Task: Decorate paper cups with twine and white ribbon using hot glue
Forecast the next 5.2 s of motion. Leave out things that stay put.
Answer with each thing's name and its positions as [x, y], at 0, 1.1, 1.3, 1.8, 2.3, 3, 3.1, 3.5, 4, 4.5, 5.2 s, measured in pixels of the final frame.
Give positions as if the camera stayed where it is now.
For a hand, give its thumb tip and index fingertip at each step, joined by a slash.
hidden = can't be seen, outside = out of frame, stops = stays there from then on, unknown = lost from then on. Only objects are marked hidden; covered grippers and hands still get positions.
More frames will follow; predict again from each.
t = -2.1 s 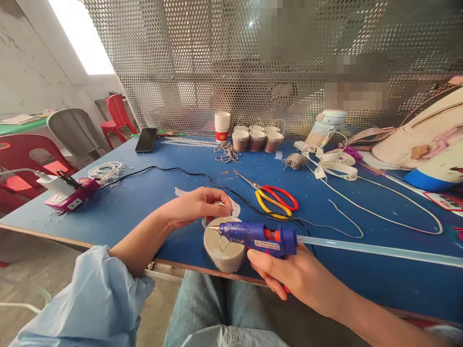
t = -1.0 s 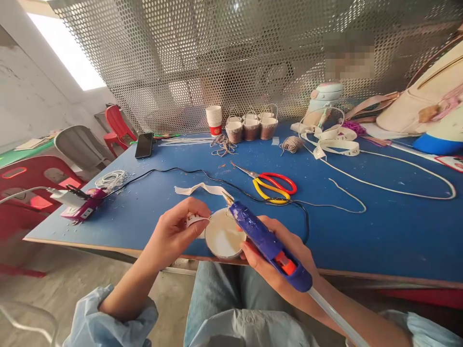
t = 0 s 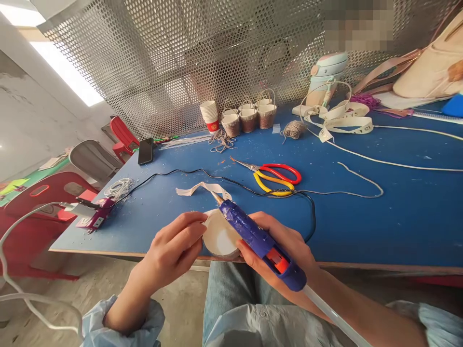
blue hot glue gun: [259, 242] [256, 242] [256, 241] [250, 245] [243, 248] [239, 246] [239, 244] [244, 242] [261, 240] [307, 212] [248, 167]
twine-wrapped paper cup: [221, 235] [219, 235] [220, 235] [217, 235] [212, 237] [210, 235] [210, 234] [214, 237] [221, 240] [215, 233] [214, 217]
white printed ribbon strip: [204, 187] [209, 188] [210, 187] [214, 188] [212, 189] [213, 190] [213, 190] [215, 191] [214, 192] [211, 194] [200, 193]
left hand: [195, 235]/[209, 233] [197, 241]/[209, 238] [198, 242]/[208, 237] [197, 237]/[199, 219] [212, 217]/[207, 204] [216, 215]/[205, 202] [216, 216]/[205, 202] [213, 218]/[206, 204] [197, 213]/[192, 199] [225, 254]/[196, 234] [217, 234]/[206, 202]
right hand: [241, 246]/[239, 238] [246, 250]/[239, 240] [246, 249]/[240, 240] [244, 248]/[239, 244] [241, 253]/[233, 247] [240, 256]/[234, 248] [239, 257]/[234, 247] [237, 254]/[235, 245] [244, 250]/[245, 240] [276, 219]/[270, 218] [232, 178]/[239, 181]

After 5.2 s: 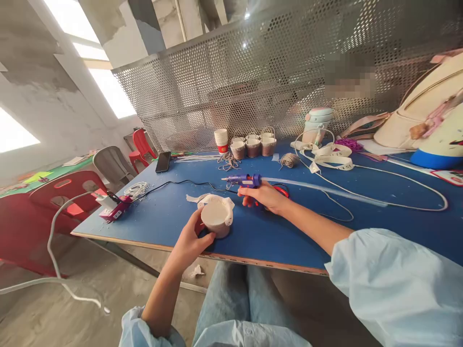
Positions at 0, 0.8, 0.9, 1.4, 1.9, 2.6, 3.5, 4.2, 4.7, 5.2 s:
blue hot glue gun: [247, 182] [252, 184] [252, 184] [252, 188] [258, 185] [276, 187] [265, 202] [245, 216] [240, 213] [238, 215]
twine-wrapped paper cup: [216, 218] [226, 216] [227, 215] stops
left hand: [217, 231]/[211, 206] [211, 225]/[210, 209] [211, 224]/[213, 213] [202, 216]/[202, 208] [210, 202]/[215, 197] [214, 201]/[227, 195] [217, 197]/[222, 200] [221, 192]/[226, 195] stops
right hand: [234, 189]/[240, 193] [241, 189]/[243, 198] [241, 190]/[243, 200] [241, 192]/[244, 202] [244, 192]/[248, 200] [264, 194]/[262, 205] [251, 210]/[255, 215] [245, 221]/[244, 218] [241, 210]/[246, 218] [239, 213]/[243, 219]

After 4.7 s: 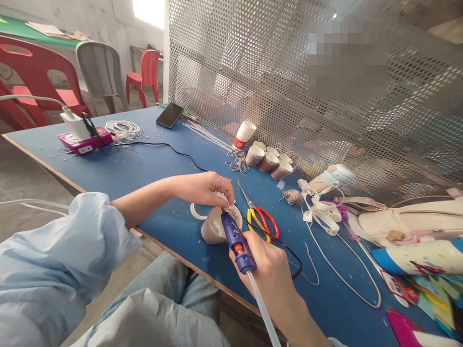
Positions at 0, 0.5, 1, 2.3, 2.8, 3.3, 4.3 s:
blue hot glue gun: [237, 242] [234, 242] [234, 242] [243, 236] [253, 232] [257, 233] [286, 208]
white printed ribbon strip: [219, 198] [219, 197] [218, 197] [212, 203] [212, 204] [213, 205] [221, 203]
left hand: [227, 205]/[231, 209] [227, 204]/[230, 208] [225, 205]/[229, 208] [223, 211]/[224, 214] [224, 211]/[221, 214] [221, 211]/[220, 213] [222, 203]/[217, 206]
right hand: [241, 241]/[241, 250] [236, 242]/[237, 251] [243, 241]/[241, 255] [233, 239]/[241, 254] [240, 232]/[245, 254] [248, 236]/[248, 247] [272, 208]/[266, 223]

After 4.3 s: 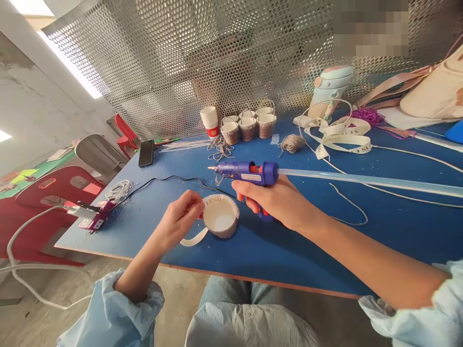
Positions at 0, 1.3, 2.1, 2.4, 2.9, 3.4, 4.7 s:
blue hot glue gun: [249, 173] [235, 199] [229, 195] [230, 193] [247, 186] [255, 182] [272, 165]
twine-wrapped paper cup: [221, 218] [221, 222] [228, 230] [230, 229] [232, 229] [225, 223] [246, 197]
white printed ribbon strip: [204, 204] [206, 205] [210, 212] [212, 208] [202, 227] [196, 213] [214, 186]
left hand: [202, 204]/[201, 209] [208, 208]/[205, 212] [220, 214]/[214, 213] [217, 211]/[215, 207] [200, 212]/[194, 204] [233, 239]/[215, 214] [245, 214]/[246, 186]
right hand: [233, 184]/[241, 200] [227, 213]/[238, 210] [227, 208]/[230, 203] [228, 208]/[231, 201] [230, 197]/[242, 199] [236, 191]/[243, 196] [254, 169]/[256, 180]

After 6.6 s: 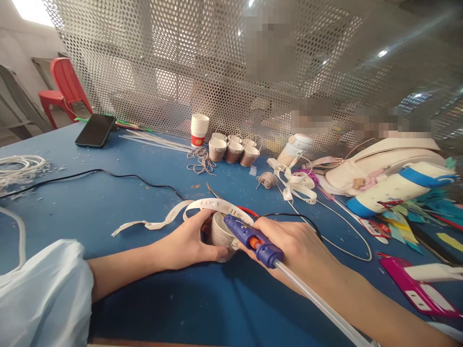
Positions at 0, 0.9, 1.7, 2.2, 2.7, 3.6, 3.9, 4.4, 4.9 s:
blue hot glue gun: [252, 240] [252, 240] [251, 244] [265, 239] [289, 205] [254, 200] [246, 203] stops
twine-wrapped paper cup: [224, 236] [224, 237] [224, 237] [227, 237] [230, 235] [232, 241] [228, 243] [227, 242] [224, 242]
white printed ribbon strip: [188, 206] [188, 206] [189, 207] [190, 207] [193, 205] [198, 207] stops
left hand: [228, 252]/[232, 217] [229, 252]/[232, 216] [234, 257]/[233, 218] [233, 257]/[231, 218] [228, 254]/[230, 218] [227, 257]/[234, 223] [226, 256]/[235, 225] [224, 256]/[234, 223] [217, 249]/[232, 221]
right hand: [251, 235]/[255, 238] [253, 239]/[261, 243] [264, 244]/[264, 250] [251, 242]/[277, 254] [268, 210]/[274, 225] [236, 215]/[241, 210] [236, 217]/[241, 216] [238, 222]/[243, 216] [235, 220]/[241, 215]

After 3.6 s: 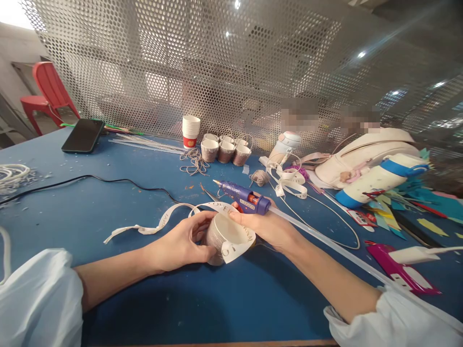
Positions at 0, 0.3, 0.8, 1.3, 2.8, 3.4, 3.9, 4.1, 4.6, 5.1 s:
blue hot glue gun: [245, 198] [238, 200] [239, 203] [241, 202] [249, 245] [242, 247] [243, 248] [245, 249] [244, 252] [253, 250]
twine-wrapped paper cup: [226, 238] [223, 241] [221, 239] [218, 240] [215, 232] stops
left hand: [221, 254]/[227, 220] [220, 254]/[229, 223] [219, 253]/[228, 221] [212, 248]/[225, 219] [224, 252]/[224, 209] [228, 252]/[226, 208] [226, 251]/[222, 210] [231, 250]/[223, 214] [229, 255]/[225, 210] [230, 253]/[223, 215]
right hand: [228, 213]/[234, 208] [229, 215]/[234, 213] [231, 220]/[236, 214] [228, 218]/[234, 213] [248, 247]/[252, 250] [246, 246]/[250, 252] [254, 248]/[253, 256] [253, 247]/[256, 258] [248, 250]/[253, 260] [252, 253]/[259, 262]

